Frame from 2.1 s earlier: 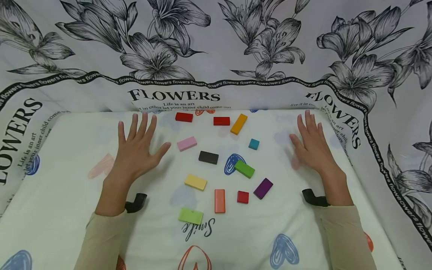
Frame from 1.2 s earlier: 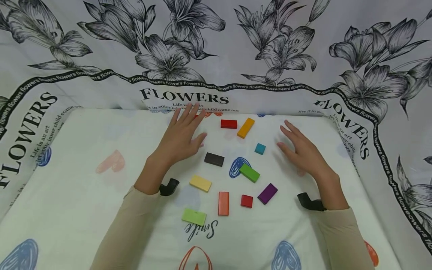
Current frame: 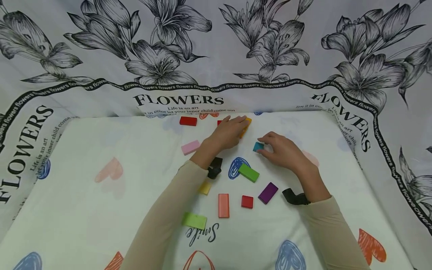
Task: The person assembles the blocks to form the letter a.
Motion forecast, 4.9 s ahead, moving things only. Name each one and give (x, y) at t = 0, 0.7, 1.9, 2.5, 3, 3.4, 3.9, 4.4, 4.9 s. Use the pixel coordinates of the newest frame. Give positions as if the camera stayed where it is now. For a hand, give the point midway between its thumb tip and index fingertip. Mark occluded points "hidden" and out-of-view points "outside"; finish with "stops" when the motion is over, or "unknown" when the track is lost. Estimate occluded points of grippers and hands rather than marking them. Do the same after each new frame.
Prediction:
orange rectangular block: (245, 127) (246, 125) (249, 127) stops
left hand: (240, 129) (243, 132) (247, 129) (248, 128) (249, 127) (250, 128) (251, 130) (248, 125) (227, 126)
right hand: (254, 147) (255, 149) (256, 150) (251, 148) (250, 144) (250, 144) (251, 144) (252, 139) (248, 140)

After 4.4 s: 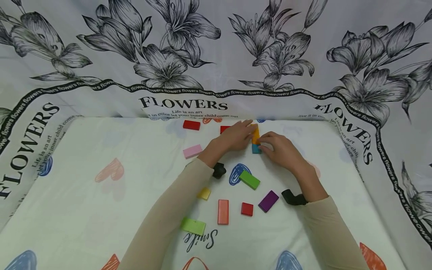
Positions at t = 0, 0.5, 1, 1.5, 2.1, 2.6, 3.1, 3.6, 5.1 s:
red rectangular block: (225, 129) (225, 129) (225, 129) (232, 130) (232, 129) (234, 130) (239, 128) stops
left hand: (251, 132) (230, 132) (225, 133) (226, 132) (226, 131) (229, 131) (234, 128) (238, 127) (194, 125)

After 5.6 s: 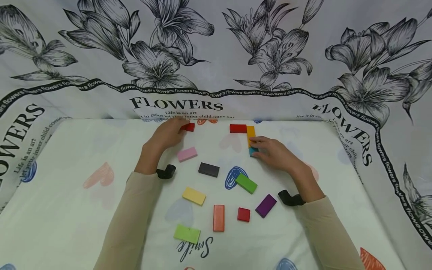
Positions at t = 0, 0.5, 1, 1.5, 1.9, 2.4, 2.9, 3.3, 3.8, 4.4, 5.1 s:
red rectangular block: (188, 127) (189, 129) (190, 131) (201, 127) (213, 128) (217, 129) (220, 129) stops
pink rectangular block: (187, 154) (187, 154) (187, 154) (187, 154) (187, 154) (187, 154) (187, 154) (187, 154) (187, 154) (187, 154) (191, 164)
left hand: (182, 127) (183, 129) (182, 132) (194, 128) (207, 128) (209, 130) (212, 129) (213, 130) (213, 129) (189, 140) (190, 153)

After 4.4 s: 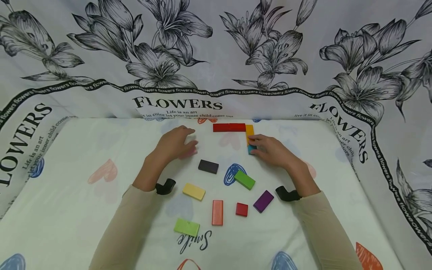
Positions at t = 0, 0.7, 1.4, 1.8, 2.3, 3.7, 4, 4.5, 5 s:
pink rectangular block: (191, 152) (189, 152) (188, 152) (188, 152) (187, 156) (201, 160) (221, 159) (250, 164) (254, 167)
left hand: (190, 138) (190, 150) (178, 153) (179, 154) (182, 157) (196, 163) (218, 163) (246, 167) (251, 171)

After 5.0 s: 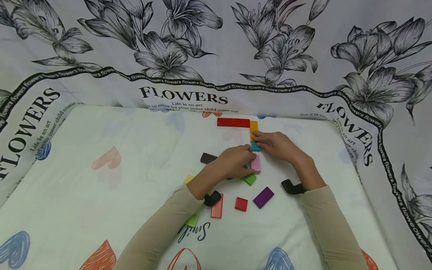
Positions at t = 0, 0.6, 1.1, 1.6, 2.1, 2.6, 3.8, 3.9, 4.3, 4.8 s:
black rectangular block: (208, 158) (208, 158) (208, 158) (208, 158) (208, 158) (211, 159) (210, 159) (210, 158) (211, 157) (217, 151)
left hand: (253, 167) (253, 164) (252, 162) (250, 159) (223, 158) (201, 159) (200, 159) (200, 159) (201, 158) (205, 152)

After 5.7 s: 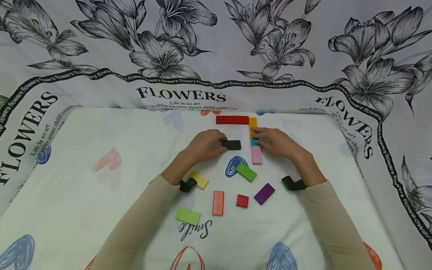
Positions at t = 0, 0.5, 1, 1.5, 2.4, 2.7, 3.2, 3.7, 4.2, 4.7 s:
black rectangular block: (232, 145) (238, 141) (242, 142) stops
left hand: (221, 146) (228, 142) (233, 143) (233, 143) (233, 143) (233, 144) (225, 142) (211, 158) (193, 174) (187, 178)

